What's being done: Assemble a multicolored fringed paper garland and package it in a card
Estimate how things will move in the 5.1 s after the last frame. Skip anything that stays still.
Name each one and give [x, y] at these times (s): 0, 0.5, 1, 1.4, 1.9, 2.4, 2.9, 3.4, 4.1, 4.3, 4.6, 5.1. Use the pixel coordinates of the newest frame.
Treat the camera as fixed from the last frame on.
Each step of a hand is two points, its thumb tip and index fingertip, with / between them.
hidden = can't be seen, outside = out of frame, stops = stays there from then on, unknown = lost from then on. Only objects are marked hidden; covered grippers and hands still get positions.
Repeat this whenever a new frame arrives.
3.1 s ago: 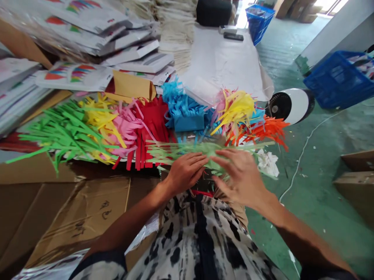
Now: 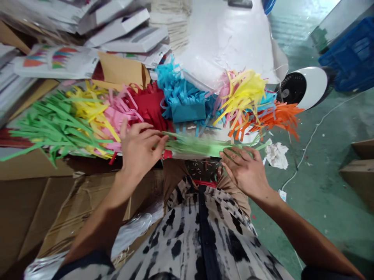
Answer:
light green fringed paper tassel: [206, 147] [211, 147] [209, 153] [209, 151] [208, 150] [210, 150] [216, 150] [212, 147] [209, 148] [209, 147] [209, 149] [208, 146]
left hand: [172, 142]/[171, 146] [207, 167]/[213, 155] [197, 168]/[206, 162] [199, 154]/[197, 154] [198, 146]/[190, 146] [196, 154]/[206, 155] [205, 156]/[209, 155] [209, 153]/[206, 151] [198, 144]/[191, 146] [198, 143]/[191, 145] [204, 145]/[205, 144] [184, 147]/[193, 145]
right hand: [225, 162]/[220, 154] [249, 147]/[244, 138] [220, 168]/[212, 162] [221, 157]/[221, 158] [219, 149]/[225, 154] [221, 159]/[212, 153] [232, 161]/[223, 157] [219, 152]/[217, 151] [223, 147]/[225, 150] [223, 146]/[224, 150] [220, 152]/[214, 149] [233, 155]/[225, 150]

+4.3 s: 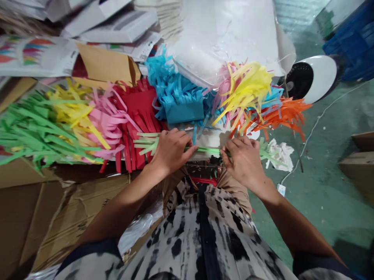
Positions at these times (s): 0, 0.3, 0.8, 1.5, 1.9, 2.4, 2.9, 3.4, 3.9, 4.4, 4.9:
light green fringed paper tassel: [208, 150] [209, 152] [207, 150] [211, 148] [209, 148] [213, 149] [205, 151] [206, 161] [210, 173] [212, 183] [233, 195]
left hand: [197, 146]/[189, 148] [203, 149]/[204, 147] [181, 152]/[191, 149] [207, 150]/[203, 149] [201, 145]/[197, 143] [192, 151]/[201, 149] [195, 155]/[200, 152] [197, 166]/[204, 164] [204, 182]/[207, 176] [219, 193]/[216, 192] [234, 177]/[230, 172]
right hand: [223, 149]/[225, 152] [220, 155]/[214, 152] [234, 158]/[226, 153] [218, 149]/[219, 150] [219, 146]/[223, 148] [236, 156]/[227, 150] [217, 151]/[215, 155] [215, 167]/[210, 162] [222, 172]/[214, 169] [230, 175]/[217, 176] [234, 166]/[229, 169]

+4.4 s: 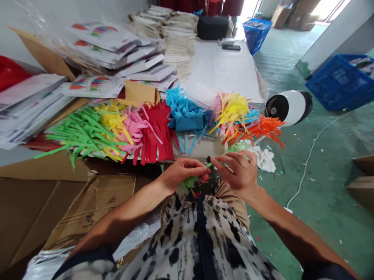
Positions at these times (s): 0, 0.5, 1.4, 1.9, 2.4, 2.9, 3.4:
light green fringed paper tassel: [206, 166] [210, 163] [205, 164] [192, 161] [185, 165] [186, 165] [196, 160]
left hand: [209, 170]/[208, 174] [216, 151]/[215, 151] [215, 149]/[215, 151] [196, 138]/[192, 137] [184, 137]/[183, 140] [187, 138]/[187, 141] [194, 150]/[195, 152]
right hand: [219, 162]/[210, 163] [215, 142]/[213, 144] [215, 140]/[214, 138] [207, 98]/[205, 101] [206, 97]/[206, 97] [199, 98]/[197, 102] [199, 145]/[198, 146]

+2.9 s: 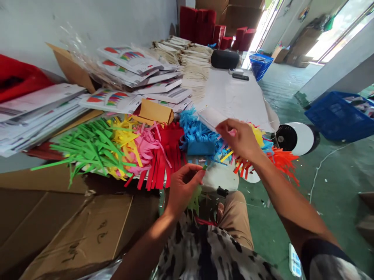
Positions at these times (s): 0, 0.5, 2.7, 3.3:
light green fringed paper tassel: [196, 194] [208, 191] [230, 136] [230, 136]
left hand: [205, 171]/[203, 173] [215, 189]/[215, 192] [97, 157]/[103, 159] [87, 134]/[90, 131]
right hand: [219, 129]/[216, 131] [223, 186]/[221, 187] [233, 155]/[233, 156] [169, 154]/[173, 155]

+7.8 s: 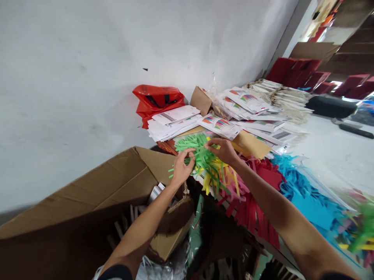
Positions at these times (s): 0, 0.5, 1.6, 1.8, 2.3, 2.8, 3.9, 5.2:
stack of green fringed paper: [196, 151] [194, 149] [196, 146] [193, 153] [181, 160] [160, 163] [182, 140] [195, 144]
light green fringed paper sheet: hidden [209, 155] [225, 149] [227, 152] [266, 164] [338, 198] [348, 219] [337, 231]
left hand: [194, 157]/[196, 151] [199, 154]/[199, 152] [188, 136]/[186, 135] [189, 142]/[187, 138] [165, 152]/[167, 148] [158, 145]/[156, 145] [179, 136]/[175, 138] [195, 144]/[189, 144]
right hand: [206, 146]/[205, 147] [210, 140]/[209, 141] [235, 152]/[230, 151] [235, 157]/[229, 155] [299, 169]/[287, 168] outside/[368, 211] outside/[373, 228] outside/[369, 246]

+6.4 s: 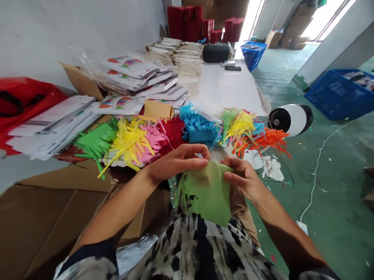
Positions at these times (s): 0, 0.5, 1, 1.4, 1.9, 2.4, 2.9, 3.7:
light green fringed paper sheet: [207, 189] [214, 159] [217, 160] [225, 156] [221, 163] [217, 161] [221, 163] [226, 162]
left hand: [212, 163]/[207, 166] [203, 155]/[197, 148] [217, 174]/[222, 167] [217, 164]/[224, 157] [217, 174]/[222, 170] [208, 166]/[211, 165] [214, 158]/[209, 162] [220, 160]/[224, 158]
right hand: [223, 174]/[221, 173] [228, 157]/[230, 154] [229, 172]/[226, 155] [239, 162]/[231, 155] [240, 184]/[230, 164] [231, 170]/[225, 165] [231, 162]/[233, 166] [231, 159]/[235, 163]

